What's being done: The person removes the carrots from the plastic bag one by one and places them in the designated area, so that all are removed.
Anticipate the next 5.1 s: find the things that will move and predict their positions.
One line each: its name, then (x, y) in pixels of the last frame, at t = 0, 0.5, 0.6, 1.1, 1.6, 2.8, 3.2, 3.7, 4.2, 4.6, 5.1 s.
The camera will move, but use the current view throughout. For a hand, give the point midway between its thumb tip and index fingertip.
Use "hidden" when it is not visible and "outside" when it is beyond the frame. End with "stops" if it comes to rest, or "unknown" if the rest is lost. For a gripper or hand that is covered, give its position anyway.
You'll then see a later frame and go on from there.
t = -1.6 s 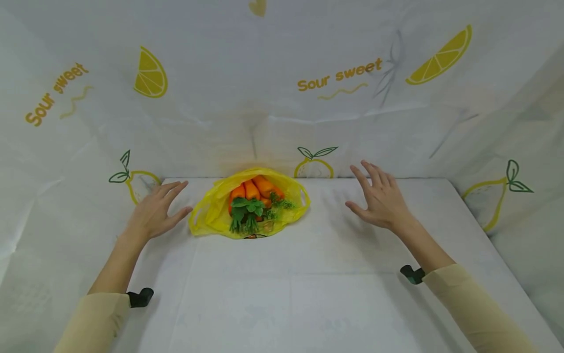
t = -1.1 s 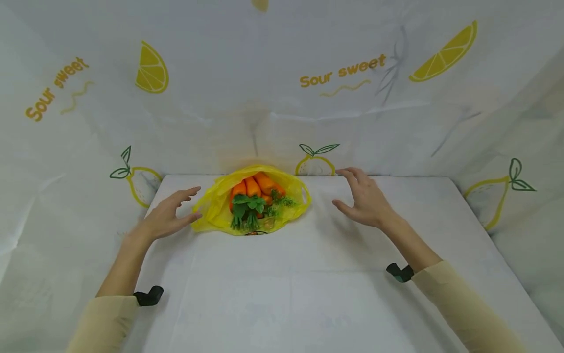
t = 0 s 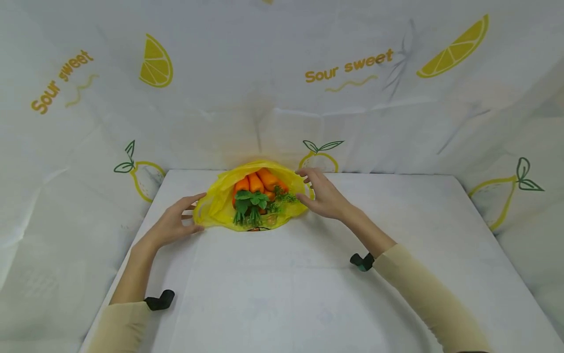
orange carrot with feathery leaves: (268, 179) (268, 179) (268, 179) (268, 179) (267, 179) (272, 179) (275, 180) (284, 178) (299, 174) (313, 173) (332, 173)
right hand: (303, 184) (290, 185) (287, 184) (280, 182) (275, 181) (282, 181) (285, 182) (295, 181) (312, 178) (327, 177) (346, 176)

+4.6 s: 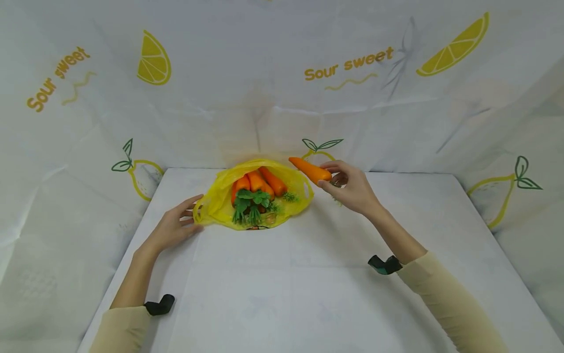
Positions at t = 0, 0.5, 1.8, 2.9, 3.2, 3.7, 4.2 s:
orange carrot with feathery leaves: (313, 172) (331, 172) (343, 182) (334, 188) stops
right hand: (326, 176) (346, 175) (356, 185) (345, 194) (347, 193) (346, 183) (331, 179)

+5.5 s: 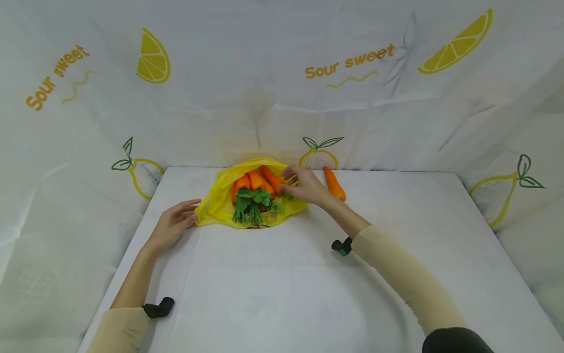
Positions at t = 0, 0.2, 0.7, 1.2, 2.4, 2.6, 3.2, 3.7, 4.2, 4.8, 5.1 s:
orange carrot with feathery leaves: (274, 180) (274, 180) (274, 181) (273, 180) (274, 179) (276, 179) (284, 181) (294, 179) (321, 173) (344, 176) (350, 179)
right hand: (288, 182) (284, 184) (283, 185) (281, 184) (287, 184) (288, 185) (297, 187) (310, 185) (336, 180) (359, 181) (363, 184)

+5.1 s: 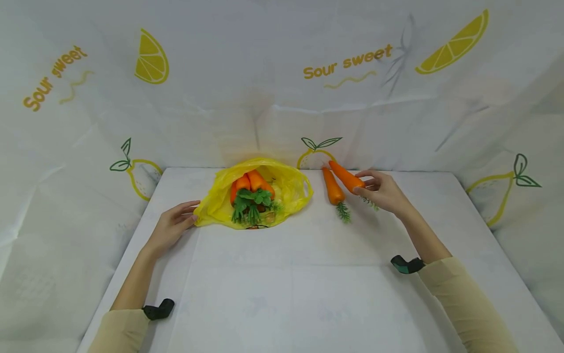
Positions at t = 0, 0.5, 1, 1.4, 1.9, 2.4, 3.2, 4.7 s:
right hand: (361, 184) (363, 187) (361, 189) (361, 191) (361, 191) (364, 184) (352, 176) (309, 171)

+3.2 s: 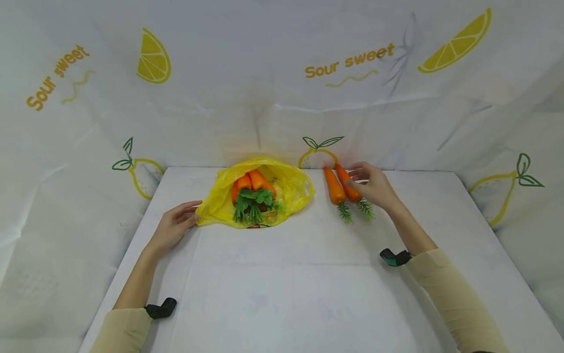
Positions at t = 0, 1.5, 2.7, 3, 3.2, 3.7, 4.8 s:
right hand: (354, 176) (311, 171) (280, 179) (274, 181) (270, 182) (265, 184) (262, 183)

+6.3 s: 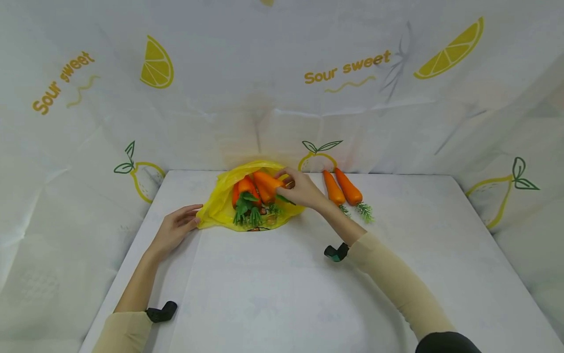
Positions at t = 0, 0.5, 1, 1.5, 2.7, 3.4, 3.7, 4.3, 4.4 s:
orange carrot with broad leaves: (271, 182) (278, 184) (302, 175) (331, 171) (371, 181) (371, 186) (368, 187) stops
right hand: (281, 185) (291, 188) (317, 179) (346, 175) (386, 183) (385, 188) (382, 190) stops

